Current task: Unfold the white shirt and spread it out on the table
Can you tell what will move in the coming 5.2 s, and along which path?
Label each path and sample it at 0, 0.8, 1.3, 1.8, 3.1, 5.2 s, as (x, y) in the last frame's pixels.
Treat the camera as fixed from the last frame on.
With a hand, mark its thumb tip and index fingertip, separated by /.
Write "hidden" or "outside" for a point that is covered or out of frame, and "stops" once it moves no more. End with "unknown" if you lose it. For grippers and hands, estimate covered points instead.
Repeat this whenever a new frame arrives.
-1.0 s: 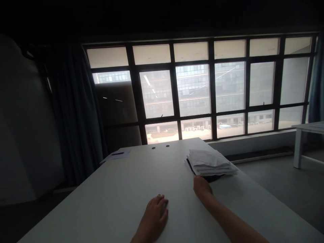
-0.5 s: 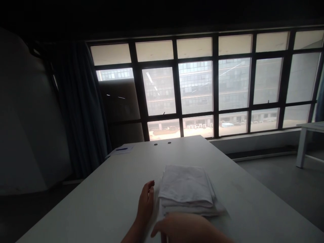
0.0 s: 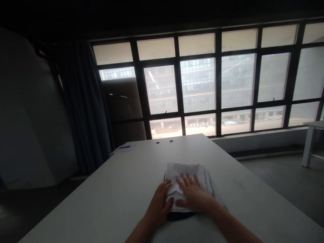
white shirt: (187, 182) (179, 177) (197, 187) (178, 205) (185, 193) (185, 193)
left hand: (172, 199)/(174, 185) (171, 188)/(160, 170) (152, 177)/(151, 170) (123, 173)/(122, 169) (172, 220)/(178, 216) (183, 215)/(183, 218)
right hand: (177, 206)/(178, 180) (188, 161)/(180, 163) (216, 149)/(210, 148) unknown

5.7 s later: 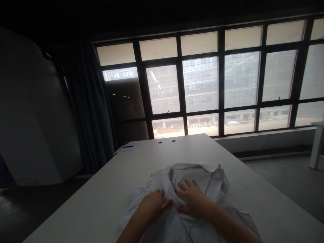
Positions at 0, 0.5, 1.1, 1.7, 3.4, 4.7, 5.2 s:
white shirt: (182, 202) (180, 198) (178, 202) (157, 204) (131, 186) (128, 177) (128, 177)
white shirt: hidden hidden hidden (192, 174) (190, 187) (145, 191) (151, 193)
left hand: (171, 203)/(165, 200) (156, 217)/(158, 207) (156, 207)/(157, 202) (126, 172)/(122, 172) (138, 194)/(136, 187) unknown
right hand: (179, 213)/(176, 196) (196, 164)/(191, 156) (190, 207)/(183, 192) (194, 203)/(192, 205) (189, 181)/(192, 186) (188, 203)/(179, 194) unknown

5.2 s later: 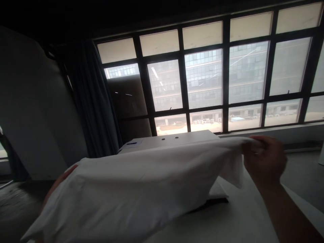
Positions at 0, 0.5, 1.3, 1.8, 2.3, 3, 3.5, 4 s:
white shirt: (156, 188) (164, 189) (171, 190) (184, 195) (182, 197) (165, 175) (208, 195) (141, 145)

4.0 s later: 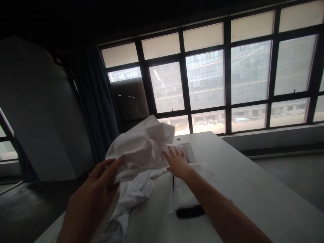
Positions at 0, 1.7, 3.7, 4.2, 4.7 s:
white shirt: (142, 147) (122, 232) stops
white shirt: (186, 192) (201, 177) (139, 185) (156, 187) (170, 195)
left hand: (115, 186)/(119, 163) (155, 170)/(161, 172) unknown

